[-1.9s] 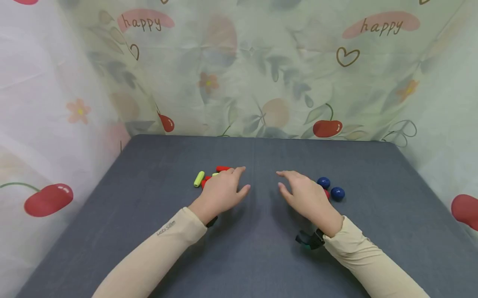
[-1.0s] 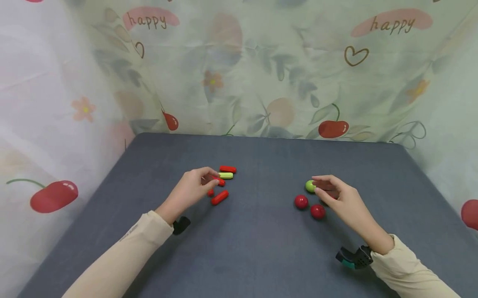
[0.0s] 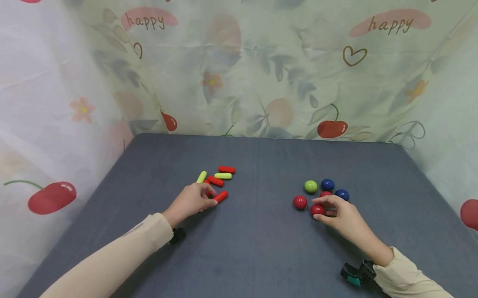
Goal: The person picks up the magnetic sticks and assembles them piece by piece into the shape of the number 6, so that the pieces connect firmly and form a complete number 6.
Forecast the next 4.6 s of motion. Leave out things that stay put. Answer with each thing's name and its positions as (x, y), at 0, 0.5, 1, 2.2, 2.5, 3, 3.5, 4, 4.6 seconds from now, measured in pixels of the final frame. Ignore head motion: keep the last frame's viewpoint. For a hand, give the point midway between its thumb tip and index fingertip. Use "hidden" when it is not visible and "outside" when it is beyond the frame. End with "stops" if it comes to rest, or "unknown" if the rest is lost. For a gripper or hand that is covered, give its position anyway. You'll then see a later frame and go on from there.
red magnetic stick: (220, 198) (221, 198) (221, 197) (254, 180) (260, 186) (258, 191) stops
left hand: (218, 199) (218, 200) (218, 200) (249, 181) (256, 185) (254, 189) stops

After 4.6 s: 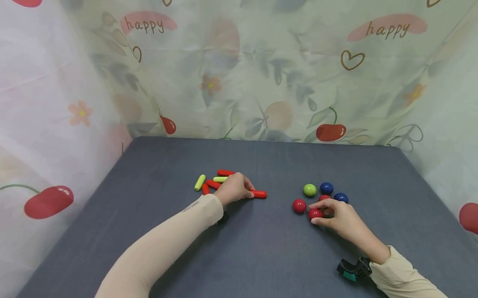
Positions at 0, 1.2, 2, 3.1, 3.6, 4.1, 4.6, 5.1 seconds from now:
red magnetic ball: (315, 215) (301, 185) (273, 192) stops
right hand: (307, 212) (296, 183) (269, 188) (268, 190) (268, 190) (272, 188) (289, 193) (296, 202)

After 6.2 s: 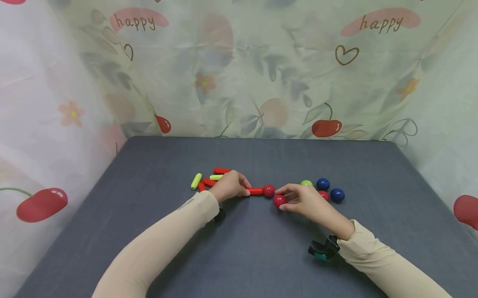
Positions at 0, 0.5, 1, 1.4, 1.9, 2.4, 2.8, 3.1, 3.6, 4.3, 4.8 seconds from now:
red magnetic ball: (280, 201) (259, 204) (255, 207) stops
right hand: (277, 199) (257, 202) (253, 206) (253, 206) (253, 206) (252, 207) (254, 199) (260, 184) (264, 187) stops

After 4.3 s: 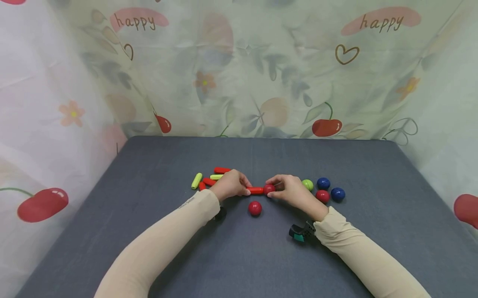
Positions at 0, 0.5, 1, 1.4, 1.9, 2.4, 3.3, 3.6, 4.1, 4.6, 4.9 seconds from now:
red magnetic ball: (255, 209) (255, 209) (255, 209) (255, 208) (255, 208) (250, 197) (237, 189) stops
left hand: (250, 190) (250, 188) (253, 187) (258, 203) (258, 206) (252, 195) (239, 187) stops

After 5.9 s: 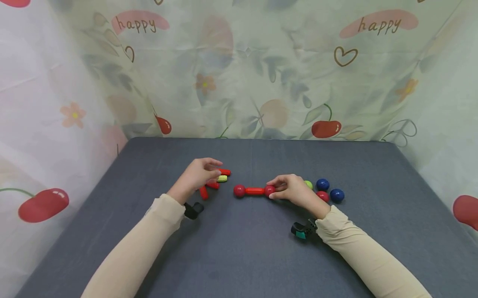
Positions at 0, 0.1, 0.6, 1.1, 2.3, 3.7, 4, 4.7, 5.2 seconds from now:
yellow-green magnetic stick: (196, 182) (196, 182) (196, 182) (196, 181) (215, 176) (238, 207) stops
left hand: (223, 169) (216, 165) (198, 171) (200, 177) (218, 172) (238, 200) stops

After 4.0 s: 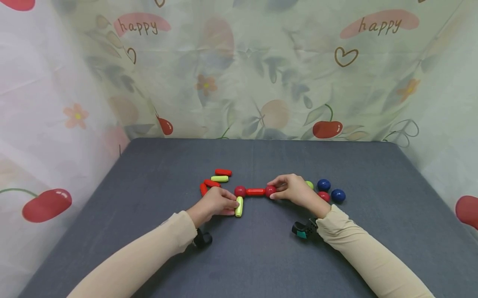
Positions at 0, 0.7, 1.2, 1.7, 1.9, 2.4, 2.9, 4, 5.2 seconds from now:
blue magnetic ball: (338, 196) (338, 196) (338, 196) (338, 196) (338, 196) (338, 196) (338, 196) (324, 187) (258, 216)
right hand: (268, 190) (268, 190) (268, 189) (278, 182) (290, 181) (325, 179) (330, 189) (317, 184) (254, 215)

